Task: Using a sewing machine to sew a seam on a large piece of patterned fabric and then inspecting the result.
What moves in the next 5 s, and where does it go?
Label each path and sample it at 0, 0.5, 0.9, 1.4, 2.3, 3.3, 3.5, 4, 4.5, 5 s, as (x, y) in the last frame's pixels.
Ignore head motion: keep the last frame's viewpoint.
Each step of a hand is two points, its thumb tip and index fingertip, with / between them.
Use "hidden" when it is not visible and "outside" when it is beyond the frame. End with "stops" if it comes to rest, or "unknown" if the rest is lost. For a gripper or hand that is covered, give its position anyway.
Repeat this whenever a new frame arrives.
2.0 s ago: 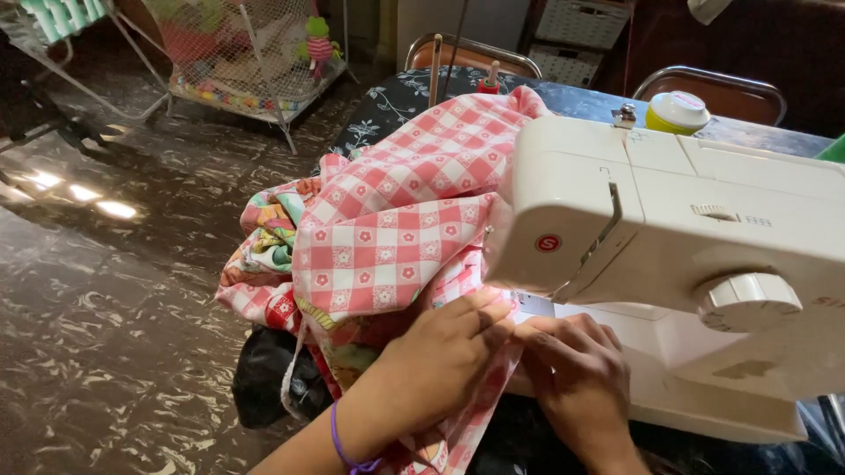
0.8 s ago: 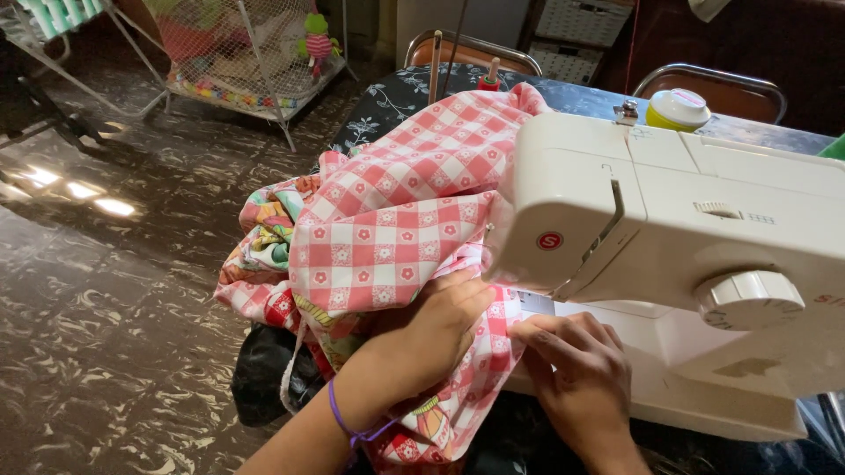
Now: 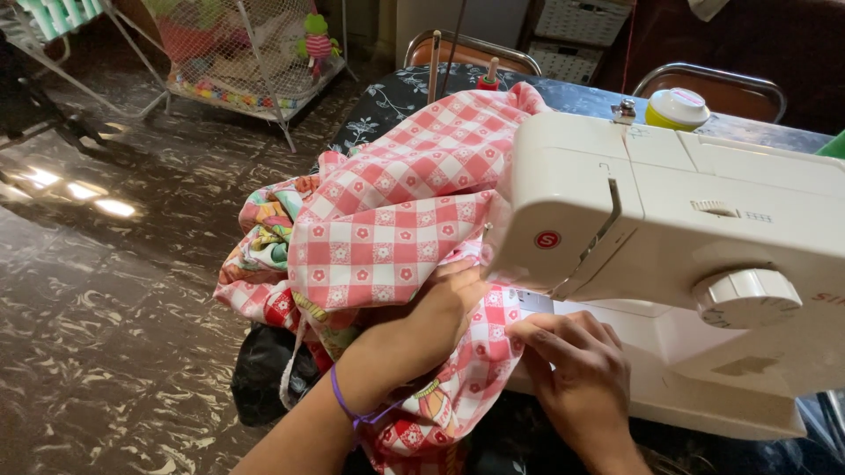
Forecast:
left hand: (475, 300)/(499, 302) (480, 287)/(497, 291) (496, 338)/(508, 299) (497, 338)/(509, 325) (494, 322)/(487, 335) (479, 322)/(492, 327) (484, 320)/(495, 322) (478, 311)/(502, 314) (486, 316)/(503, 302) (476, 303)/(483, 316)

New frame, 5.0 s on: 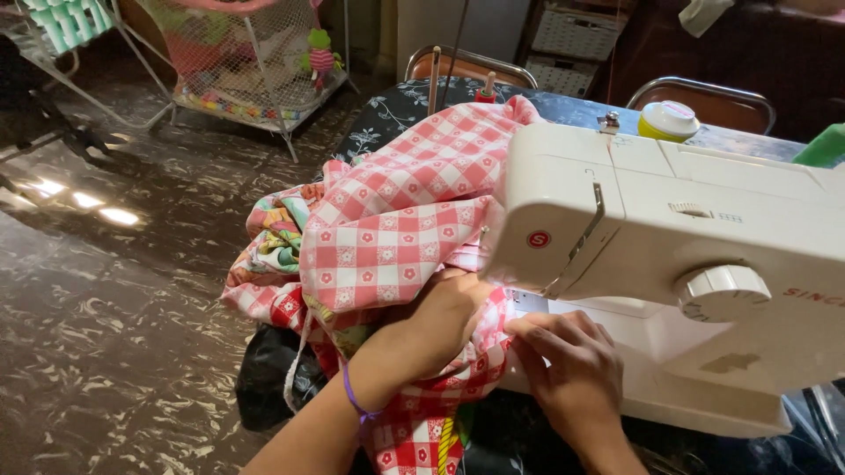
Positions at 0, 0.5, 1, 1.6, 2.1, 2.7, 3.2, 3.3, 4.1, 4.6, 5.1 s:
pink gingham fabric with vegetable print: (389, 259) (386, 277) (380, 288) (370, 311) (370, 310) (383, 325) (409, 304) (409, 300) (389, 299) (360, 296) (370, 275)
left hand: (475, 305)/(482, 317) (433, 426)/(431, 407) (439, 466)/(433, 463) outside/(457, 449) (382, 453)/(362, 430) (355, 381)/(366, 356) (405, 239)/(391, 242) (403, 223)/(389, 230) (327, 160)/(294, 105) (496, 375)/(498, 369) (501, 349)/(472, 320)
right hand: (515, 336)/(508, 332) (504, 370)/(505, 363) (454, 466)/(467, 459) outside outside/(511, 472) outside/(517, 456) outside/(329, 440) (349, 455)/(354, 398) outside outside (537, 430)/(504, 382)

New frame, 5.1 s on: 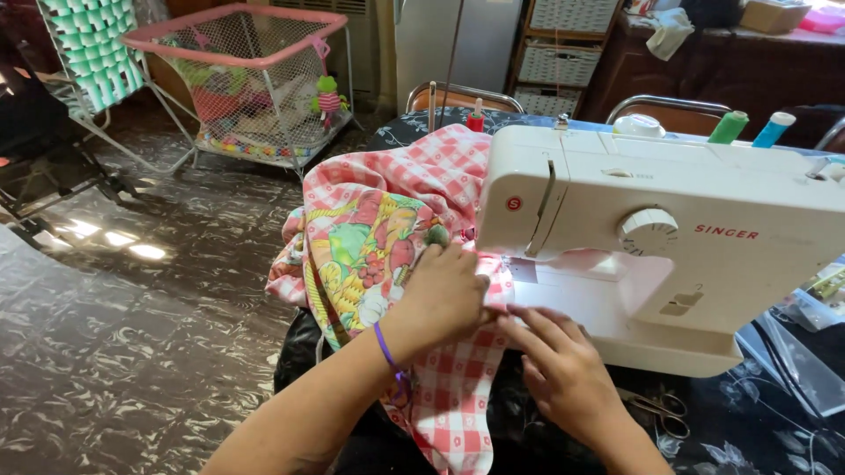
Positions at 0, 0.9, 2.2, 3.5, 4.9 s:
pink gingham fabric with vegetable print: (392, 253) (410, 247) (402, 242) (394, 252) (395, 262)
left hand: (501, 309)/(476, 290) (520, 295)/(522, 300) (505, 289)/(496, 281) (498, 303)/(499, 282) (497, 283)/(497, 287)
right hand: (532, 363)/(503, 323) (529, 325)/(519, 322) (523, 322)/(512, 312) (515, 326)/(506, 318) (516, 325)/(506, 320)

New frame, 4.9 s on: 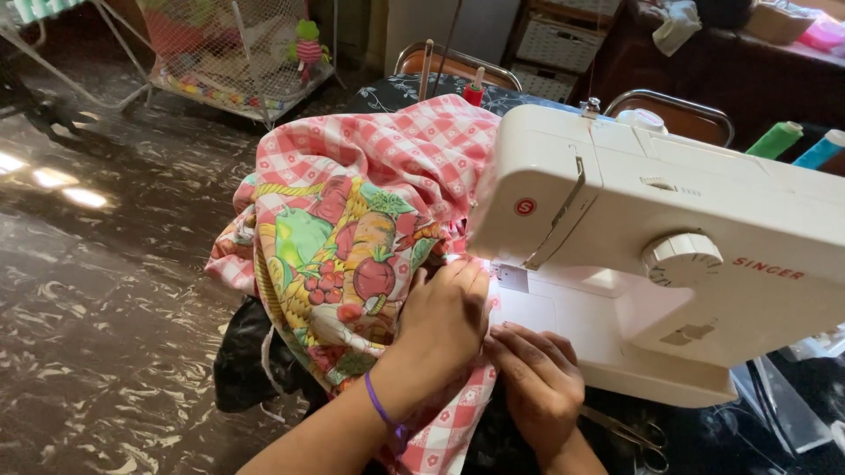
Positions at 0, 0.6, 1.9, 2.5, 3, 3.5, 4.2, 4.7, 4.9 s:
left hand: (482, 293)/(481, 296) (488, 336)/(498, 309) (476, 324)/(479, 319) (476, 322)/(480, 315) (475, 327)/(488, 306) (479, 317)/(485, 305) (479, 300)/(484, 304) (478, 327)/(486, 318) (469, 327)/(475, 321)

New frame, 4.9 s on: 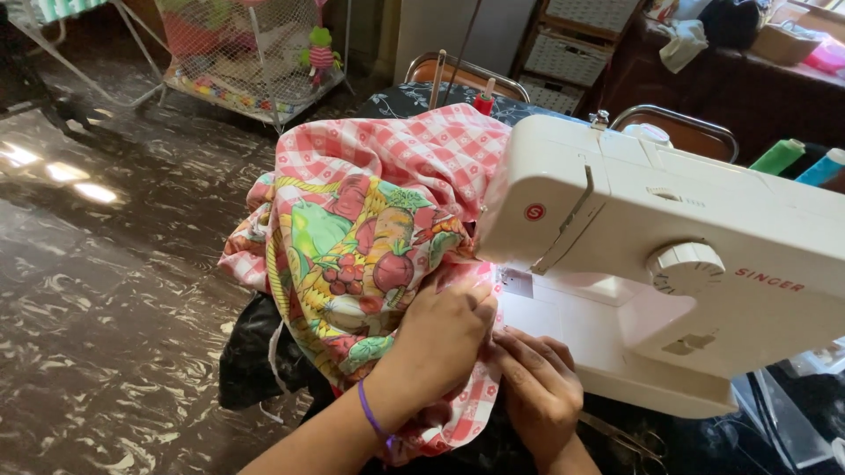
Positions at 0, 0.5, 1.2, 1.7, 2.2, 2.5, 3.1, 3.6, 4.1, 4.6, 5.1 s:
left hand: (474, 329)/(480, 323) (478, 319)/(481, 317) (481, 296)/(476, 314) (474, 324)/(477, 321) (477, 311)/(476, 316) (479, 296)/(472, 317) (478, 291)/(471, 309) (499, 342)/(494, 321) (486, 324)/(482, 323) (489, 328)/(480, 318) (482, 314)/(479, 317)

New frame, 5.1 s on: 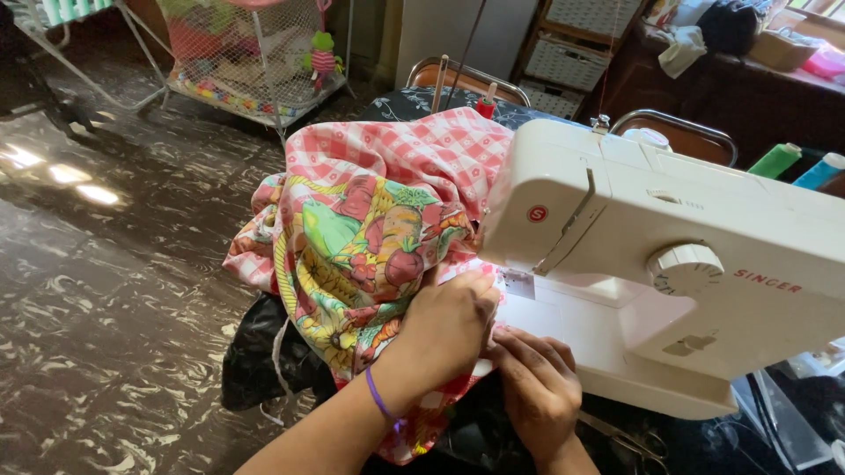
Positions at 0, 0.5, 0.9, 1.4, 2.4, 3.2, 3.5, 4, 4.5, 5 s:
left hand: (484, 315)/(482, 318) (482, 300)/(478, 318) (491, 286)/(486, 303) (494, 283)/(488, 296) (495, 292)/(484, 290) (485, 308)/(482, 296) (492, 290)/(488, 299) (493, 332)/(491, 319) (484, 310)/(486, 320) (491, 284)/(474, 314)
right hand: (505, 355)/(490, 347) (504, 357)/(489, 346) (500, 355)/(489, 349) (500, 355)/(489, 348) (490, 353)/(490, 358) (500, 357)/(495, 367) (502, 357)/(502, 374) stops

